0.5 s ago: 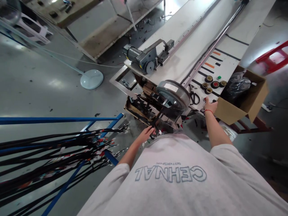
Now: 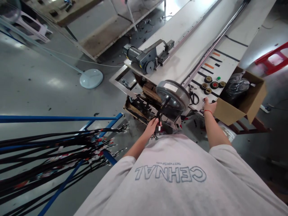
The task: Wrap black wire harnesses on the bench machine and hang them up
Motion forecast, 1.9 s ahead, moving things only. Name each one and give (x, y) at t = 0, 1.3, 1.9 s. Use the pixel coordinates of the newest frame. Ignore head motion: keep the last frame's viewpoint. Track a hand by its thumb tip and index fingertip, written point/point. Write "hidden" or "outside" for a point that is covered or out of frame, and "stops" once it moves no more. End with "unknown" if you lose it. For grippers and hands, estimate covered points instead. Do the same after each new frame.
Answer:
black wire harness: (191, 71) (195, 63) (199, 63)
black-handled scissors: (193, 97) hidden (192, 104)
left hand: (159, 119)/(160, 124) (164, 104)/(166, 107) (160, 99)/(158, 99)

